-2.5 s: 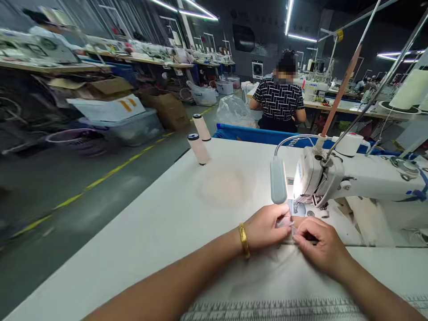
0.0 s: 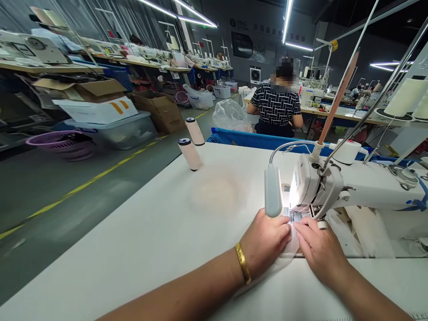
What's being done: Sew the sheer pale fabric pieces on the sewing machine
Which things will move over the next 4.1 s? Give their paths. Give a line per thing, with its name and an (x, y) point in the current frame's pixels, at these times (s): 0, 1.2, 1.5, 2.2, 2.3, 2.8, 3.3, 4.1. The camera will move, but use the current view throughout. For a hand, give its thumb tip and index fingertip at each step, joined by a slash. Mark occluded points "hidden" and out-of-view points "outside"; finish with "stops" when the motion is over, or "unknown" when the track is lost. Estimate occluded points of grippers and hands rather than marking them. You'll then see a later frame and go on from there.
sheer pale fabric piece: (289, 244) (293, 226) (292, 237) (291, 230) (292, 231) (291, 225) (291, 222) (295, 234)
left hand: (288, 232)/(290, 238) (283, 228)/(289, 231) (285, 235)/(287, 242) (281, 238)/(284, 244) (282, 239)/(284, 246) (284, 228)/(284, 237) (291, 231)/(281, 234) (282, 236)/(284, 242)
right hand: (303, 232)/(292, 230) (301, 225)/(299, 232) (304, 240)/(301, 254) (307, 239)/(297, 246) (306, 239)/(294, 242) (306, 234)/(293, 232) (305, 230)/(294, 222) (313, 240)/(302, 244)

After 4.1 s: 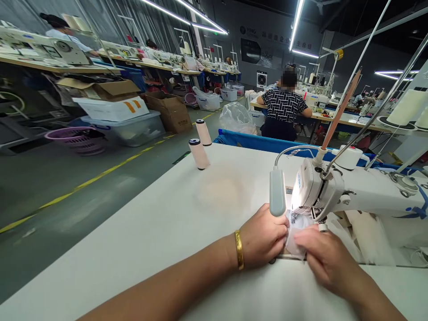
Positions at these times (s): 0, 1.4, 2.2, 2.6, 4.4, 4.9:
sheer pale fabric piece: (296, 235) (296, 233) (295, 234) (296, 230) (249, 180) hidden
left hand: (283, 237)/(284, 243) (290, 239)/(291, 247) (291, 240)/(288, 248) (291, 235)/(290, 242) (257, 167)/(258, 169) (225, 177)/(225, 163)
right hand: (314, 242)/(302, 246) (302, 249)/(300, 251) (300, 246)/(294, 242) (301, 239)/(296, 233) (301, 244)/(292, 238) (303, 244)/(288, 239)

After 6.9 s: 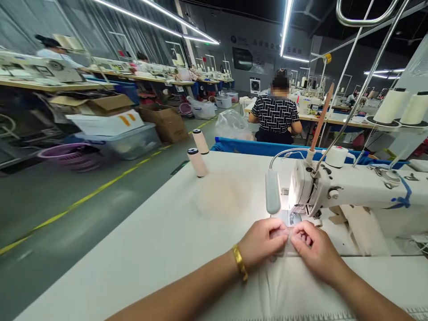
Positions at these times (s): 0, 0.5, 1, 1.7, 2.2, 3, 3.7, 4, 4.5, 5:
sheer pale fabric piece: (284, 252) (284, 256) (284, 255) (286, 255) (288, 256) (290, 255) (295, 250) (296, 248) (295, 239) (301, 229)
left hand: (287, 238)/(285, 241) (294, 239)/(284, 243) (295, 240)/(289, 239) (296, 241)/(291, 237) (295, 241)/(287, 247) (292, 236)/(291, 243) (294, 244)/(294, 233) (296, 255)/(293, 235) (284, 234)/(288, 240) (287, 232)/(288, 237)
right hand: (294, 238)/(294, 239) (297, 236)/(297, 245) (298, 236)/(295, 245) (298, 236)/(296, 244) (299, 240)/(301, 246) (300, 235)/(294, 239) (305, 229)/(294, 226) (306, 231)/(296, 229) (306, 237)/(300, 244) (311, 223)/(303, 228)

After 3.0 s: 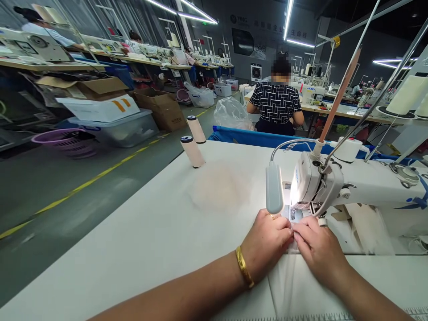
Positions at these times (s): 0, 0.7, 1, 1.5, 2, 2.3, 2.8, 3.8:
sheer pale fabric piece: (290, 252) (294, 247) (295, 245) (295, 236) (302, 226) (302, 228) (297, 240) (299, 227)
left hand: (292, 233)/(291, 240) (294, 241)/(294, 230) (296, 253)/(293, 232) (283, 231)/(288, 237) (287, 229)/(288, 234) (296, 234)/(289, 242) (295, 251)/(294, 261) (293, 230)/(289, 241)
right hand: (300, 233)/(294, 236) (305, 226)/(294, 222) (306, 228)/(296, 225) (307, 236)/(300, 242) (314, 222)/(304, 225) (315, 225)/(310, 236) (301, 251)/(309, 264) (309, 235)/(297, 236)

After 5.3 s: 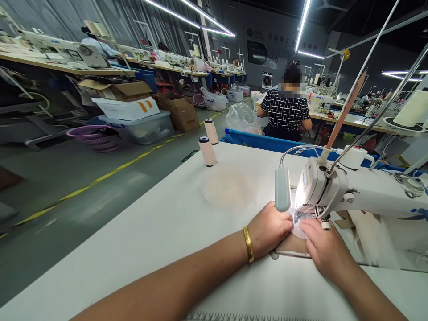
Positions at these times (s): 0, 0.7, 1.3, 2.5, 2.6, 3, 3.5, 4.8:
sheer pale fabric piece: (298, 228) (293, 220) (298, 238) (297, 232) (297, 231) (295, 222) (295, 220) hidden
left hand: (291, 224)/(290, 232) (294, 237)/(283, 228) (291, 249)/(291, 251) (286, 243)/(287, 252) (286, 242)/(288, 249) (289, 229)/(290, 235) (289, 227)/(291, 219) (285, 234)/(285, 237)
right hand: (313, 238)/(298, 232) (312, 236)/(297, 227) (311, 246)/(298, 249) (311, 245)/(296, 243) (312, 243)/(296, 240) (314, 238)/(297, 225) (314, 233)/(298, 222) (295, 246)/(294, 232)

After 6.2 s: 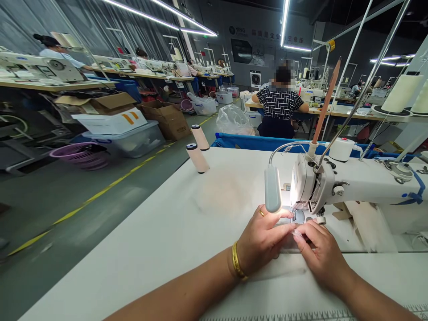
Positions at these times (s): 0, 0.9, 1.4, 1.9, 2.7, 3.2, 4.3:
sheer pale fabric piece: (290, 250) (291, 249) (313, 306) (301, 253) (299, 248) (301, 243) (304, 223)
left hand: (285, 229)/(296, 227) (287, 229)/(289, 236) (307, 276)/(304, 285) (292, 236)/(291, 240) (293, 239)/(296, 235) (296, 240)/(296, 232) (294, 231)/(293, 230)
right hand: (299, 235)/(300, 245) (299, 237)/(296, 236) (314, 279)/(317, 287) (300, 229)/(304, 235) (308, 233)/(298, 236) (311, 230)/(296, 228) (311, 224)/(306, 226)

